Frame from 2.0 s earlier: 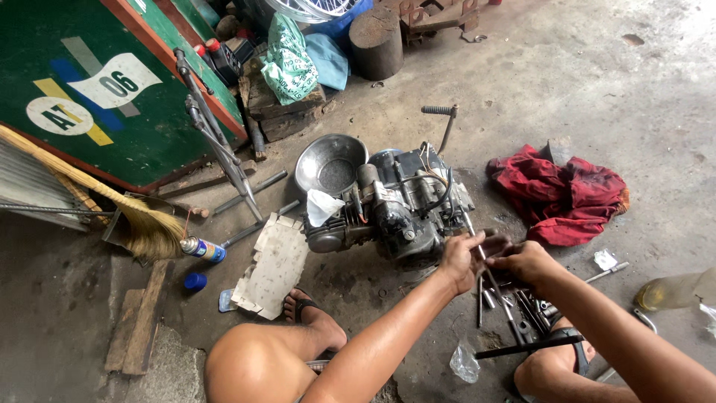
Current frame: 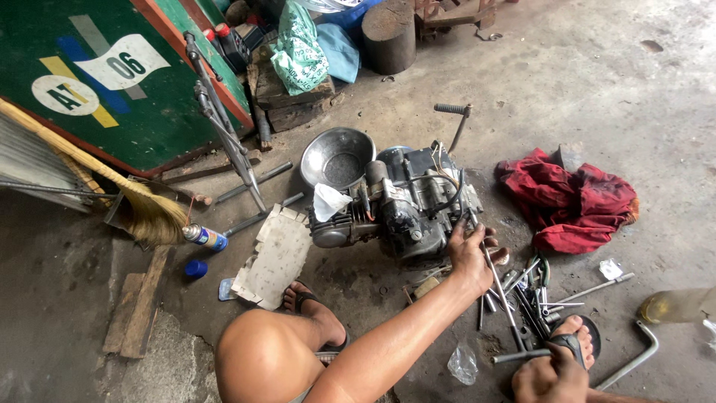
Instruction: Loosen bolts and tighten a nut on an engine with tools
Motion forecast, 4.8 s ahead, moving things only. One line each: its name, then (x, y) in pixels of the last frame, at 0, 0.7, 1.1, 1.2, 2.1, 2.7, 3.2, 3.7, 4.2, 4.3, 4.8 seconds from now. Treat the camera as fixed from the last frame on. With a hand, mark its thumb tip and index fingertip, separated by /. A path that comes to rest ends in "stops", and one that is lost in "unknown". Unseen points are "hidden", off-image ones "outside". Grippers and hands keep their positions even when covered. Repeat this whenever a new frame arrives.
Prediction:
T-handle socket wrench: (500, 291) (502, 288) (496, 290) (497, 292) (499, 298) (502, 309) (541, 364) (590, 361) (498, 306) (506, 294) (506, 294)
left hand: (480, 227)/(465, 215) (482, 226)/(470, 215) (481, 226)/(467, 214) (481, 227)/(465, 215) (482, 228)/(469, 214) (482, 227)/(474, 216) (509, 261)/(494, 273) (454, 173)/(458, 169) (420, 174)/(406, 157) (419, 170)/(404, 158) (407, 175)/(409, 167)
right hand: (557, 331)/(558, 332) (524, 350)/(535, 344) (524, 352)/(565, 326) (525, 352)/(561, 327) (528, 345)/(577, 325) (528, 344)/(563, 333) (483, 364)/(484, 352) (503, 356)/(502, 349) (491, 326)/(496, 329) (515, 309)/(519, 314) (524, 285)/(531, 286)

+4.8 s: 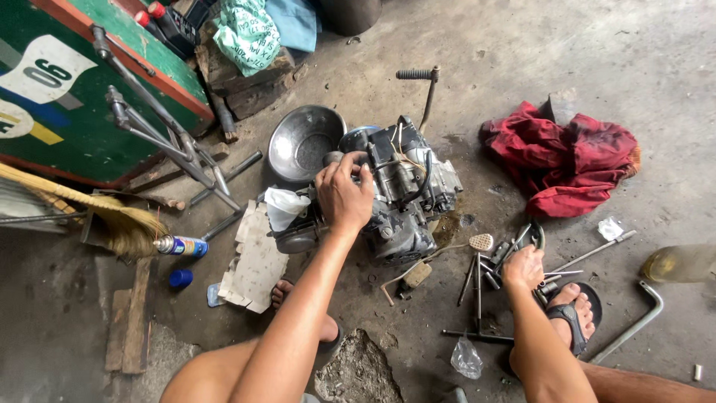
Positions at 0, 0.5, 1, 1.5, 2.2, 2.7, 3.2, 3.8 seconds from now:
red rag: (562, 158) (562, 158) (562, 158) (503, 162) (477, 205) (473, 208) (472, 208) (478, 196)
right hand: (518, 256)/(525, 256) (516, 261)/(521, 263) (543, 200)/(572, 181) (450, 188)/(446, 182) (428, 271)/(430, 263) (441, 242)/(446, 234) (444, 239)/(446, 235) (453, 231)/(448, 228)

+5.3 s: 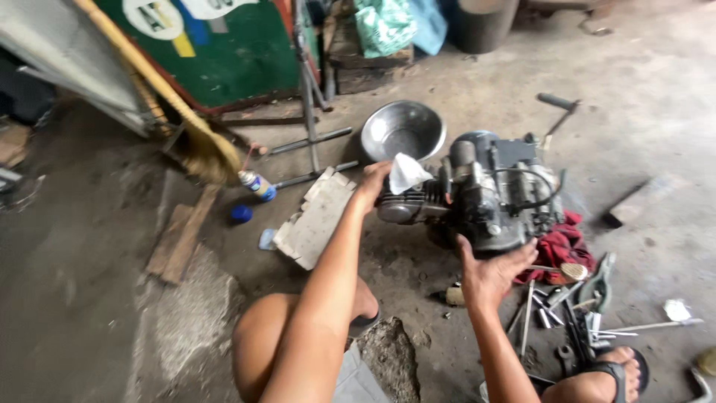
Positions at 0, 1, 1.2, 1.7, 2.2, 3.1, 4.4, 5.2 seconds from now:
small motorcycle engine: (481, 193) (510, 210) (519, 211) (516, 209) (524, 208) (531, 215) (523, 219) (514, 214)
left hand: (402, 161)/(405, 162) (445, 260)/(442, 252) (469, 274)/(464, 265) (439, 236)/(440, 231) (479, 217)/(490, 189) (508, 180)/(500, 197) (487, 198)/(495, 172) (448, 159)/(448, 162)
right hand: (460, 245)/(534, 241) (559, 250)/(582, 191) (571, 244)/(603, 186) (566, 244)/(606, 186) (574, 242)/(607, 189) (572, 243)/(617, 196) (570, 201)/(568, 201) (593, 210)/(586, 190)

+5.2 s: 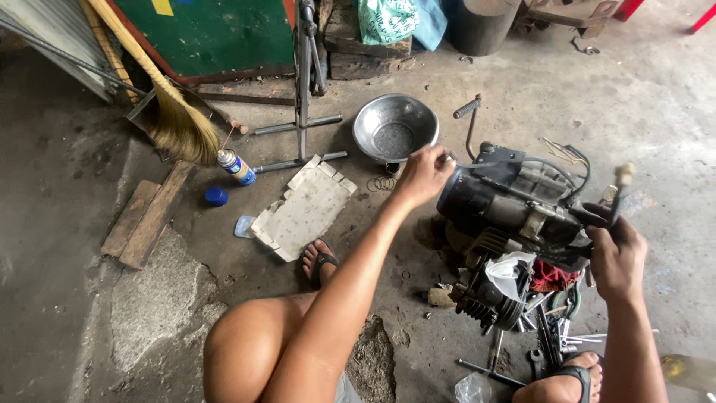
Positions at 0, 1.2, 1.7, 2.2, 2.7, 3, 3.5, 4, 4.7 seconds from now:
small motorcycle engine: (515, 224) (528, 230) (530, 225) (527, 223) (516, 224) (521, 224) (539, 229) (553, 236) (552, 237)
left hand: (455, 162)/(453, 164) (477, 159)/(475, 171) (494, 206)/(495, 164) (492, 210)/(499, 168) (461, 166)/(460, 160) (460, 184)/(459, 172) (461, 200)/(463, 190) (491, 210)/(495, 198) (513, 275)/(531, 263)
right hand: (596, 227)/(588, 205) (585, 232)/(585, 223) (581, 230)/(584, 223) (583, 230)/(584, 222) (582, 230)/(584, 224) (577, 230)/(581, 225) (576, 231)/(584, 226) (575, 230)/(584, 223) (571, 227)/(579, 224)

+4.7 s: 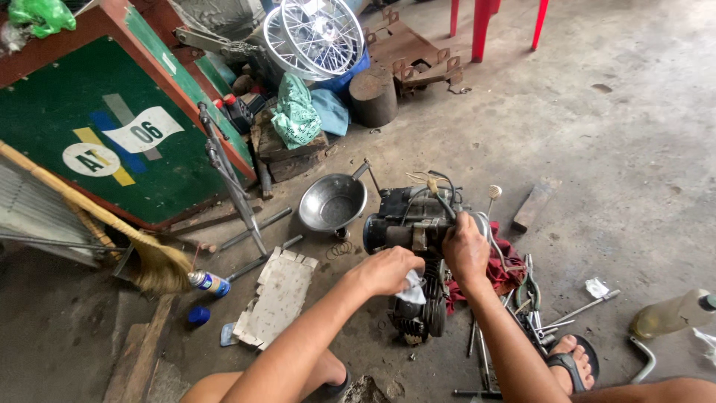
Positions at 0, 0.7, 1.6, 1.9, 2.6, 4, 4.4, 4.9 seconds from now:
small motorcycle engine: (423, 243) (421, 238) (406, 231) stops
white paper tissue: (412, 288) (407, 286) (391, 262) (388, 249) (401, 238) (383, 248) (394, 240) (389, 255)
left hand: (408, 284)/(419, 268) (408, 288)/(410, 279) (391, 265)/(388, 249) (392, 253)/(387, 232) (390, 259)/(388, 225) (374, 234)/(360, 206) (391, 241)/(375, 218) (375, 246)/(386, 235)
right hand: (454, 230)/(457, 225) (456, 231)/(459, 223) (443, 225)/(459, 192) (398, 253)/(403, 236) (401, 238)/(403, 237) (388, 231)/(388, 230) (395, 244)/(399, 226) (408, 248)/(395, 239)

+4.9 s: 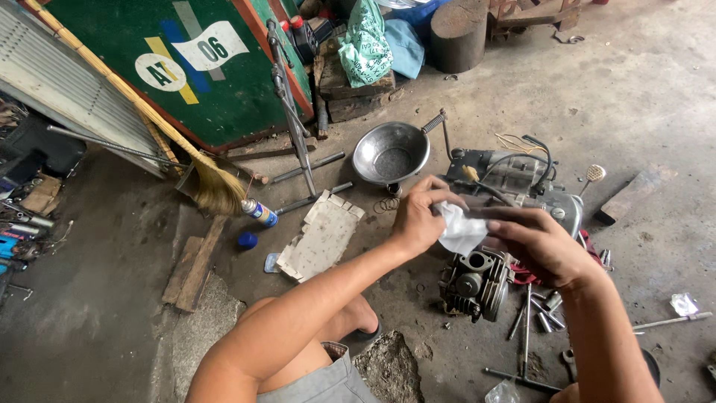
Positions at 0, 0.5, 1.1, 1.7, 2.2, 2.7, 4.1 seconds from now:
white paper tissue: (460, 228) (463, 236) (475, 256) (479, 262) (472, 262) (474, 260) hidden
left hand: (444, 214)/(462, 206) (478, 262)/(482, 228) (478, 254)/(483, 254) (470, 240)/(480, 253) (475, 268)/(473, 265) (463, 245)/(483, 261) (467, 250)/(475, 259)
right hand: (490, 226)/(472, 212) (474, 245)/(474, 234) (533, 212)/(535, 210) (531, 208)/(533, 208) (536, 204)/(537, 206) (537, 201)/(539, 206) (531, 200)/(539, 207)

